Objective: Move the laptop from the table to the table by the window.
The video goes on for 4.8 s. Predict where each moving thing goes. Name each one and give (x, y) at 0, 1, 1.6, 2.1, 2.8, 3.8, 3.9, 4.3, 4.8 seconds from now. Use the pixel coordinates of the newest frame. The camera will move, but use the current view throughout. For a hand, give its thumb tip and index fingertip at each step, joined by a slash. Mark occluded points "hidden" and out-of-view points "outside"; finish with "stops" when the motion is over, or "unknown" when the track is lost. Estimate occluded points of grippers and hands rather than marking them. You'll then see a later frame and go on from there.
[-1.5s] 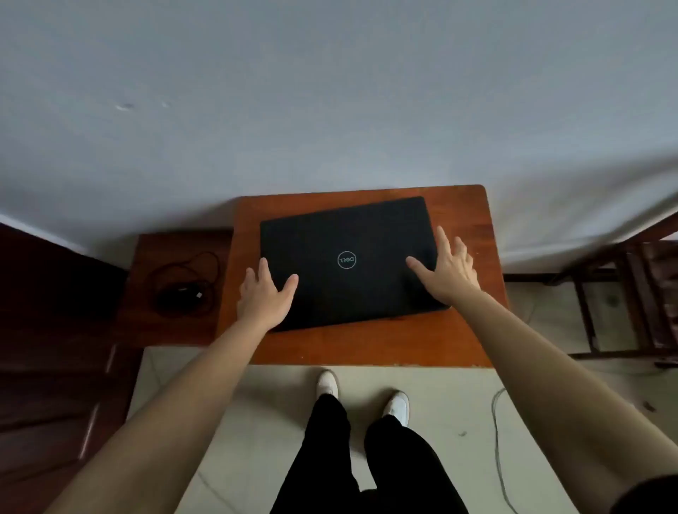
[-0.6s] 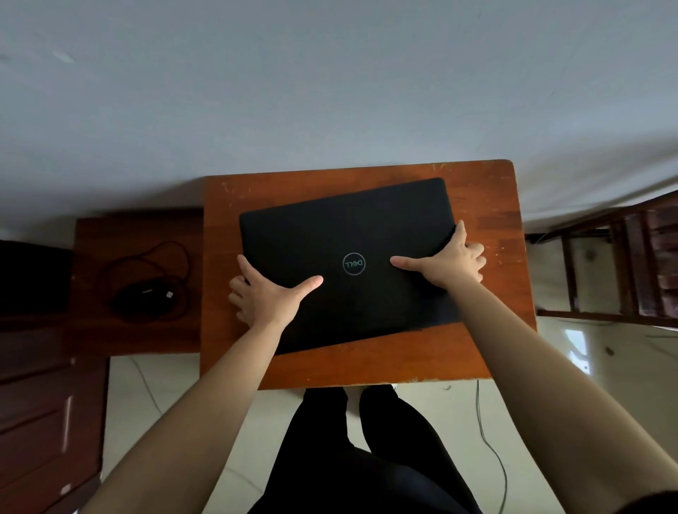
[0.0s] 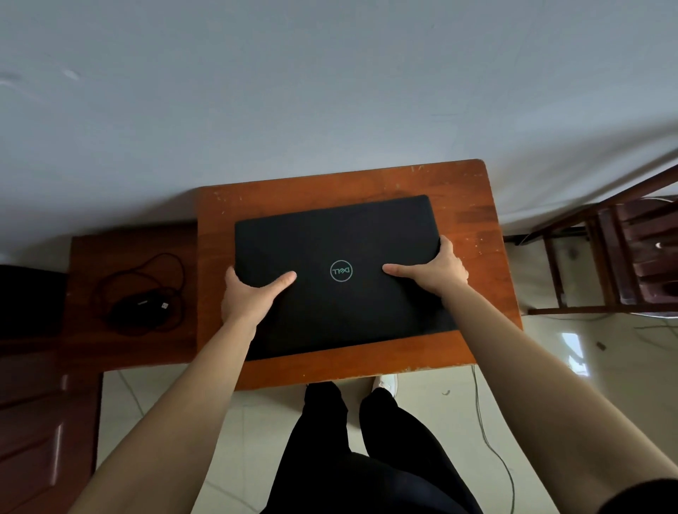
black Dell laptop: (341, 272) (456, 340) outside outside outside outside outside outside outside
left hand: (294, 269)/(232, 267) (368, 238)/(362, 250) outside/(674, 360) outside outside outside outside outside outside
right hand: (384, 263)/(436, 240) (668, 375)/(589, 364) outside outside unknown

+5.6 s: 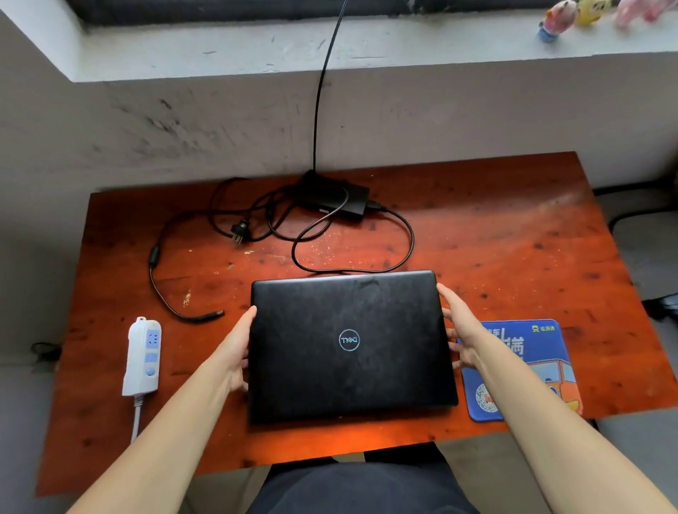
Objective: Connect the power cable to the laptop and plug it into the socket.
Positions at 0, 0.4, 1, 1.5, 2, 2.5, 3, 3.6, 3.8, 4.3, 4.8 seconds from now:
left hand: (259, 307)/(264, 330) (258, 310)/(268, 333) (224, 325)/(206, 312) (202, 329)/(205, 307) (226, 306)/(231, 296) (232, 305)/(238, 296) (230, 307)/(240, 293) (236, 298)/(243, 291) (235, 298)/(245, 290) (236, 296)/(240, 290) (236, 293)/(236, 286)
right hand: (433, 285)/(423, 315) (432, 287)/(415, 314) (328, 249)/(338, 236) (268, 329)/(273, 288) (273, 332)/(278, 293) stops

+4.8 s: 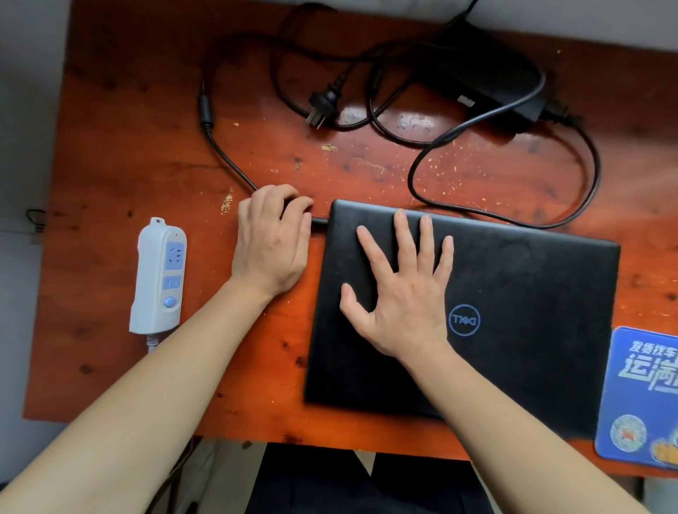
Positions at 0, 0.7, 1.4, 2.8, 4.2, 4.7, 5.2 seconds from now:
black power cable with adapter: (434, 72) (445, 60) (461, 63) (360, 78) (378, 100) (364, 121) (390, 103)
white power strip: (159, 278) (159, 278) (159, 278) (30, 258) (85, 273) (91, 270) (93, 235)
left hand: (305, 212)/(303, 200) (283, 197)/(236, 168) (289, 200)/(248, 166) (80, 308)/outside (97, 340)/(26, 291) (91, 344)/(16, 322) (95, 310)/(39, 239)
right hand: (348, 281)/(368, 225) (355, 112)/(330, 47) (373, 117)/(392, 141) (89, 300)/(92, 270) (112, 308)/(160, 285) (134, 295)/(137, 312) (101, 254)/(149, 219)

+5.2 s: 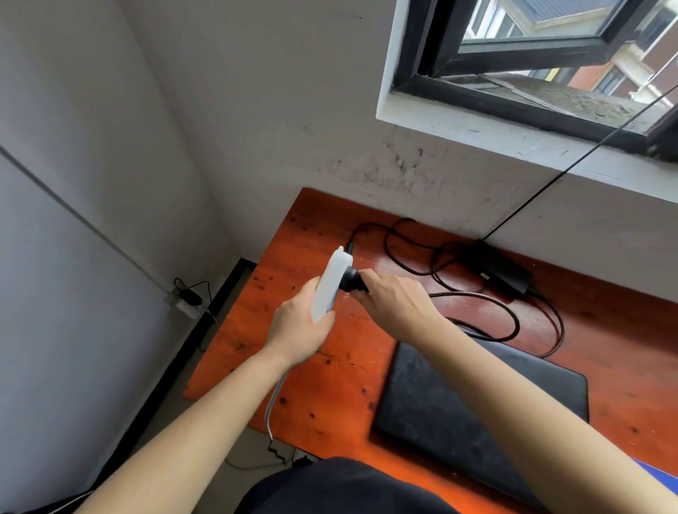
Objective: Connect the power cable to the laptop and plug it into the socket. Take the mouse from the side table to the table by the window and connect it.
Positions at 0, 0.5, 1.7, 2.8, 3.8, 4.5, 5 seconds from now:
black power cable with adapter: (466, 263) (465, 261) (460, 262) (584, 333) hidden hidden hidden
white power strip: (331, 284) (301, 289) (279, 287) (328, 351) hidden hidden hidden
left hand: (335, 309)/(325, 278) (305, 310)/(287, 285) (291, 299)/(268, 283) (204, 443)/(123, 401) unknown
right hand: (351, 287)/(365, 282) (447, 331)/(465, 352) (407, 264)/(409, 259) (318, 336)/(320, 259) unknown

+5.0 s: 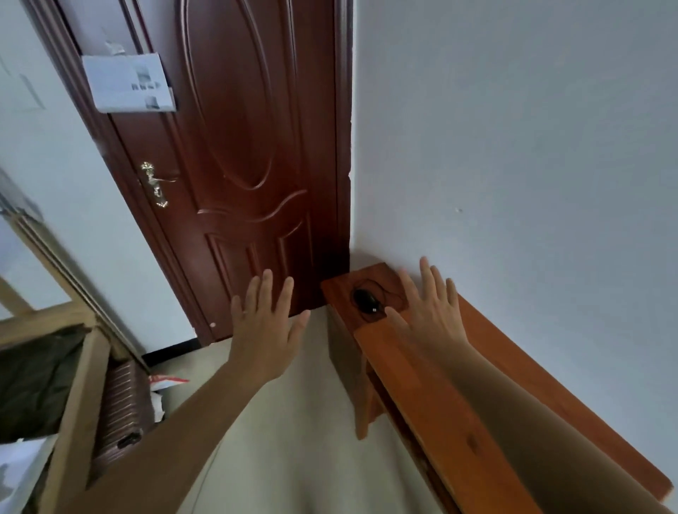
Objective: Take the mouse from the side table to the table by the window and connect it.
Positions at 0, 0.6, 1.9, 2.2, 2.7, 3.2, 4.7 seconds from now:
black wired mouse: (367, 302) (367, 302) (367, 302) (365, 298) (360, 291) (353, 285) (392, 197)
left hand: (302, 307)/(285, 279) (333, 212)/(326, 197) (352, 279)/(356, 272) (355, 292)/(367, 280) (350, 278)/(366, 281) (362, 279)/(352, 271) (383, 198)/(388, 186)
right hand: (388, 301)/(404, 266) (381, 217)/(398, 199) (359, 302)/(372, 306) (363, 304)/(371, 310) (363, 304)/(366, 307) (362, 298)/(371, 304) (406, 247)/(408, 249)

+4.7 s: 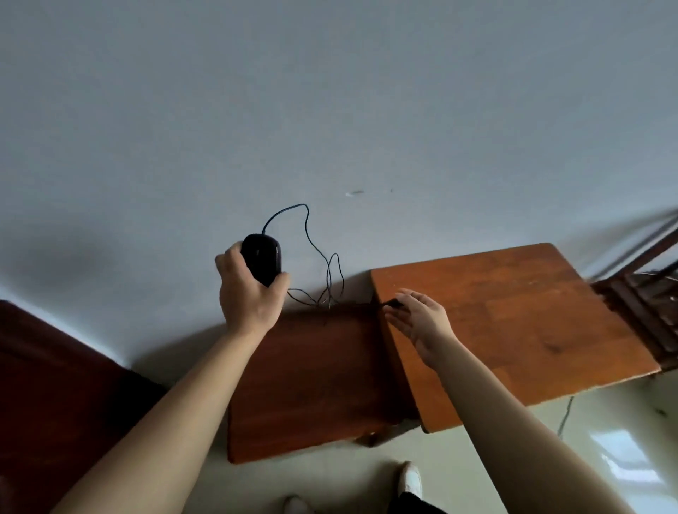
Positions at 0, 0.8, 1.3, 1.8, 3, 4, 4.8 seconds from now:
black wired mouse: (262, 259) outside outside outside outside outside outside
left hand: (280, 276)/(249, 251) outside outside outside outside outside outside
right hand: (398, 297)/(397, 295) outside outside outside unknown

